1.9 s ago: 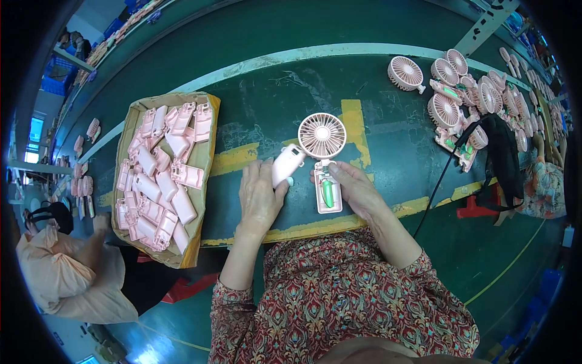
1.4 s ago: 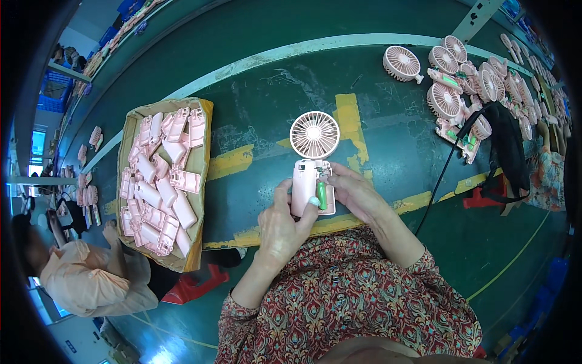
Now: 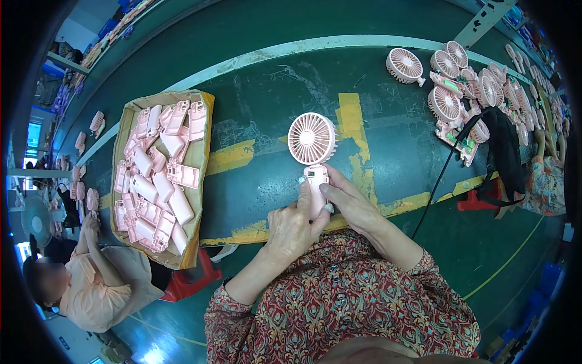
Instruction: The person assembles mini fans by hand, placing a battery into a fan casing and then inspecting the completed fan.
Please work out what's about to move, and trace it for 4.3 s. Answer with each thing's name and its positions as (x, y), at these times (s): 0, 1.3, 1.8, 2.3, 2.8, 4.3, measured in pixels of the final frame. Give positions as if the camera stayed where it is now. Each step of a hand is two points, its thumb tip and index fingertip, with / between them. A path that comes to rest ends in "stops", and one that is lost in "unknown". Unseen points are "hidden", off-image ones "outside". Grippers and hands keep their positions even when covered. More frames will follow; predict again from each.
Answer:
pink mini fan with green battery: (314, 159) (335, 149) (338, 154) (340, 159) (320, 157) (353, 196)
pink fan handle cover: (316, 191) (334, 183) (330, 191) (332, 197) (321, 191) (338, 232)
left hand: (324, 211)/(302, 182) (334, 196)/(327, 189) (337, 207)/(334, 202) (337, 211)/(329, 201) (330, 199)/(334, 196) (354, 240)/(356, 230)
right hand: (322, 188)/(314, 164) (342, 170)/(330, 158) (334, 184)/(324, 162) (335, 185)/(324, 167) (325, 181)/(313, 167) (347, 230)/(340, 198)

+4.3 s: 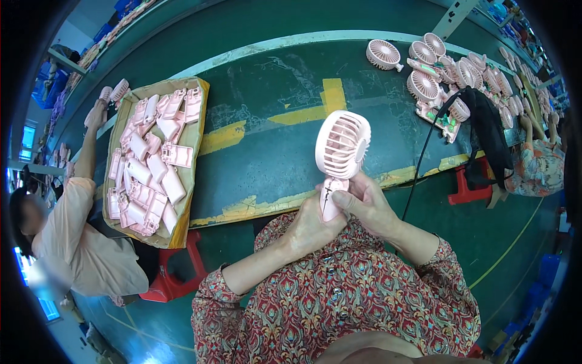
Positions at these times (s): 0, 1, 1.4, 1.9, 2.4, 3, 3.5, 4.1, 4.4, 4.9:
pink mini fan with green battery: (339, 164) (332, 157) (327, 146) (321, 127) (305, 138) (309, 130) (314, 130) (310, 135) stops
pink fan handle cover: (327, 200) (322, 188) (317, 177) (327, 163) (323, 173) (313, 166) (309, 160) (254, 127) stops
left hand: (344, 209)/(344, 200) (330, 206)/(326, 189) (324, 194)/(322, 179) (306, 159)/(300, 147) (297, 102)/(287, 100) (324, 171)/(296, 144) (320, 172)/(295, 142) (305, 154)/(304, 146) (298, 151)/(300, 145) (300, 157)/(305, 144)
right hand: (336, 193)/(327, 168) (327, 189)/(320, 161) (324, 175)/(315, 152) (320, 145)/(312, 142) (312, 144)/(304, 155) (316, 133)/(301, 143) (326, 129)/(304, 139) (320, 137)/(307, 143) (312, 151)/(305, 146) (309, 156)/(303, 147)

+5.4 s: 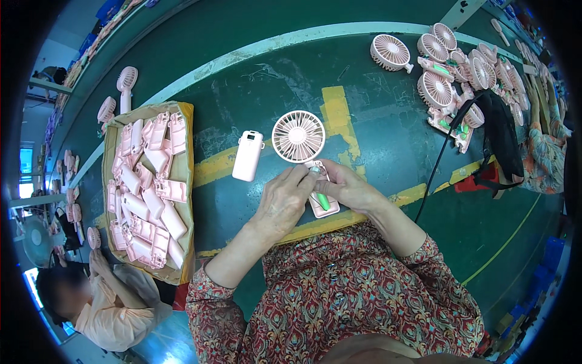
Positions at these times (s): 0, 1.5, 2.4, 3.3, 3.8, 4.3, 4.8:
pink fan handle cover: (247, 156) (247, 156) (251, 154) (277, 178) (293, 187) (305, 188) (306, 191)
left hand: (305, 189)/(314, 176) (305, 181)/(317, 163) (263, 177)/(242, 155) (283, 197)/(260, 176) (300, 208)/(276, 185) (315, 206)/(289, 179) (316, 210)/(290, 183)
right hand: (311, 183)/(304, 167) (322, 173)/(309, 166) (316, 163)/(308, 164) (317, 162)/(303, 163) (320, 175)/(303, 162) (316, 186)/(299, 165) (314, 196)/(297, 165)

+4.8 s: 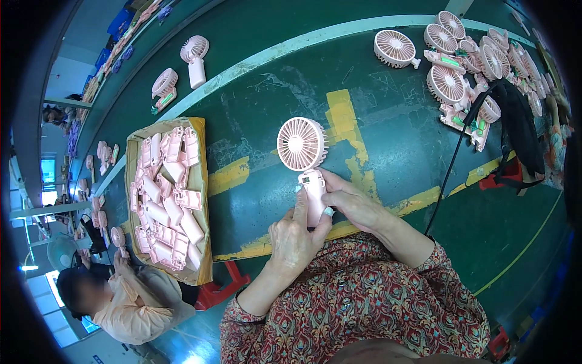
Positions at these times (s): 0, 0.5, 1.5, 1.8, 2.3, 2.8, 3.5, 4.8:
pink mini fan with green battery: (305, 164) (308, 162) (325, 114) (326, 82) (341, 88) (341, 87) (314, 112) (320, 112)
pink fan handle cover: (314, 197) (318, 195) (305, 150) (310, 117) (333, 120) (339, 121) (332, 143) (277, 142)
left hand: (324, 217)/(298, 191) (328, 216)/(302, 188) (308, 156)/(314, 158) (311, 125)/(317, 125) (340, 131)/(341, 128) (345, 134)/(343, 127) (298, 87)/(297, 87) (287, 154)/(263, 134)
right hand: (322, 203)/(305, 172) (316, 187)/(310, 169) (328, 144)/(317, 133) (333, 117)/(321, 111) (338, 108)/(330, 99) (341, 108)/(334, 98) (314, 133)/(314, 123) (324, 121)/(315, 124)

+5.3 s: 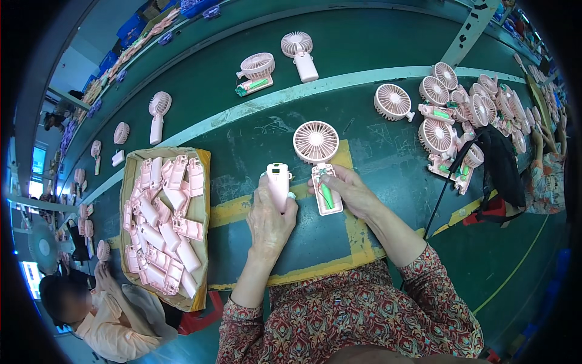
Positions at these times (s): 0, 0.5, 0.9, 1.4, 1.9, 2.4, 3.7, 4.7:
pink mini fan with green battery: (320, 162) (319, 159) (244, 94) (246, 60) stops
pink fan handle cover: (278, 187) (279, 185) (278, 184) (267, 177) (246, 175) (239, 176) stops
pink mini fan with green battery: (256, 73) (256, 73) (256, 73) (265, 51) (274, 71) (286, 192) (291, 246) (313, 217)
left hand: (287, 198)/(263, 176) (282, 199)/(268, 179) (282, 202)/(267, 179) (271, 196)/(255, 176) (252, 189)/(235, 174) (292, 180)/(264, 157) (285, 209)/(278, 191) (316, 232)/(314, 216)
right hand: (323, 174)/(315, 173) (323, 168)/(315, 168) (242, 99)/(241, 105) (247, 71)/(259, 65) (291, 77)/(302, 79) (306, 229)/(304, 213) (313, 240)/(308, 240) (325, 219)/(317, 220)

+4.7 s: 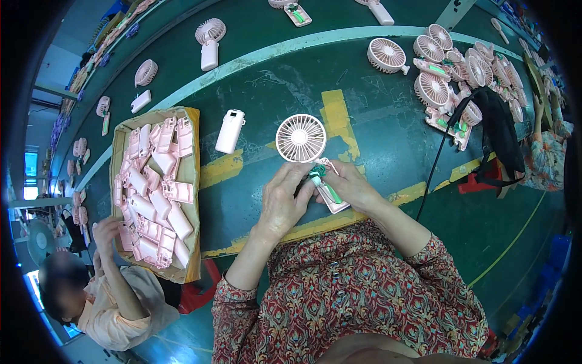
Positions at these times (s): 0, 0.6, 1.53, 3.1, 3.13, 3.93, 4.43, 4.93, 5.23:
left hand: (313, 183)/(311, 166) (305, 177)/(305, 173) (304, 182)/(304, 176) (301, 155)/(301, 157) (301, 155)/(300, 157) (301, 156)/(299, 156) (300, 157)/(296, 155) (304, 162)/(294, 158) (304, 187)/(305, 175)
right hand: (321, 171)/(313, 173) (320, 169)/(313, 173) (327, 164)/(312, 169) (329, 173)/(327, 163) (329, 173)/(329, 163) (332, 171)/(333, 164) (323, 179)/(313, 175) stops

